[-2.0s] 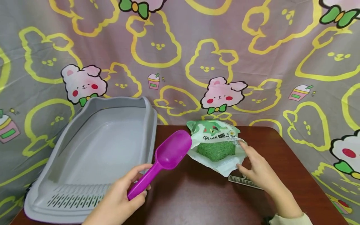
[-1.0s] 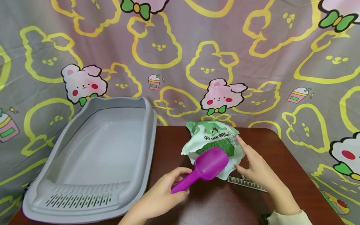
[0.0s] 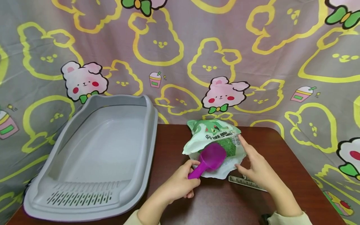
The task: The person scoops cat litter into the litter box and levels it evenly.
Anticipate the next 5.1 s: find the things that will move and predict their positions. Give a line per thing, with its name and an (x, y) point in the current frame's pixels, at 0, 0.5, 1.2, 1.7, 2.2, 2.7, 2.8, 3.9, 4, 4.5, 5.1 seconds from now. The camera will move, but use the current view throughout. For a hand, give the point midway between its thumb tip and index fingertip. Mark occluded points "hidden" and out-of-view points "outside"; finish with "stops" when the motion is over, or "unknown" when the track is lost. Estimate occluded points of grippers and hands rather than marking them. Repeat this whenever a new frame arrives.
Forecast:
left hand: (201, 173) (198, 173) (195, 175) (201, 169) (204, 166) (196, 168) (195, 169) (202, 167) (202, 165) (198, 170) (195, 174)

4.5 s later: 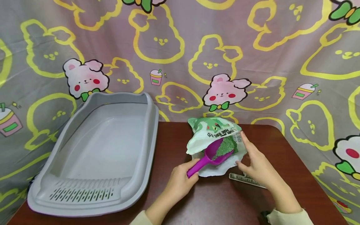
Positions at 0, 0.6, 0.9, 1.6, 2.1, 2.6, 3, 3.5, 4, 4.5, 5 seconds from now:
purple plastic scoop: (213, 155) (212, 158) (211, 158) (200, 156) (170, 144) (134, 132) (114, 129) (99, 131) (95, 139) (96, 144) (98, 146)
left hand: (199, 167) (196, 172) (193, 172) (176, 170) (146, 159) (108, 151) (89, 148) (75, 147) (72, 152) (74, 155) (76, 153)

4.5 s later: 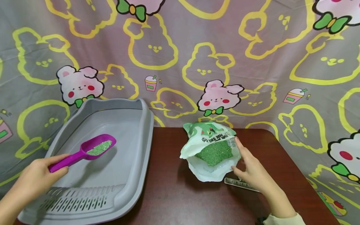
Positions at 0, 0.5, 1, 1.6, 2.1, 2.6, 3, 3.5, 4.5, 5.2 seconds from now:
purple plastic scoop: (90, 151) (92, 152) (91, 152) (89, 153) (85, 152) (81, 152) (79, 152) (81, 151) (91, 146) (104, 145)
left hand: (67, 162) (70, 160) (70, 159) (67, 159) (64, 159) (59, 158) (55, 160) (53, 159) (65, 160) (76, 160)

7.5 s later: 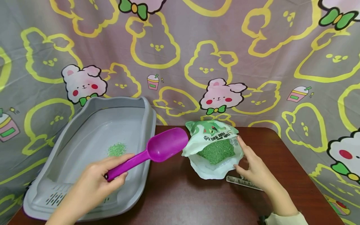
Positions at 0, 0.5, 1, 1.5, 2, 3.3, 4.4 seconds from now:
purple plastic scoop: (156, 151) (167, 159) (176, 170) (185, 171) (196, 166) (200, 165) (206, 158)
left hand: (129, 166) (141, 173) (152, 181) (162, 181) (176, 177) (185, 177) (195, 171)

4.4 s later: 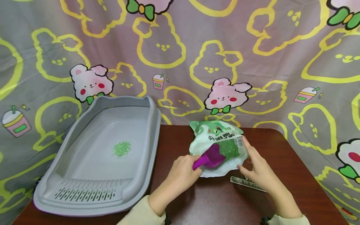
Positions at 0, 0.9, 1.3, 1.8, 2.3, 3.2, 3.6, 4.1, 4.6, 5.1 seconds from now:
left hand: (199, 170) (203, 164) (204, 162) (204, 161) (203, 162) (196, 166) (196, 166) (196, 167) (193, 170) (191, 170)

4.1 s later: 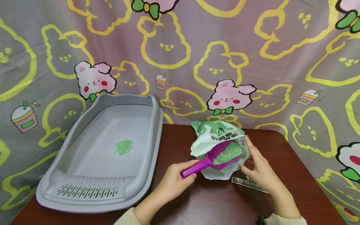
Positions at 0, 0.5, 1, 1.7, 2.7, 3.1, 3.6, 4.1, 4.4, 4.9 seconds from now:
purple plastic scoop: (216, 158) (215, 160) (215, 161) (211, 155) (184, 140) (169, 136) (146, 129) (128, 127) (123, 126) (115, 132)
left hand: (197, 168) (194, 171) (193, 172) (187, 167) (164, 159) (148, 153) (125, 148) (108, 145) (103, 143) (95, 146)

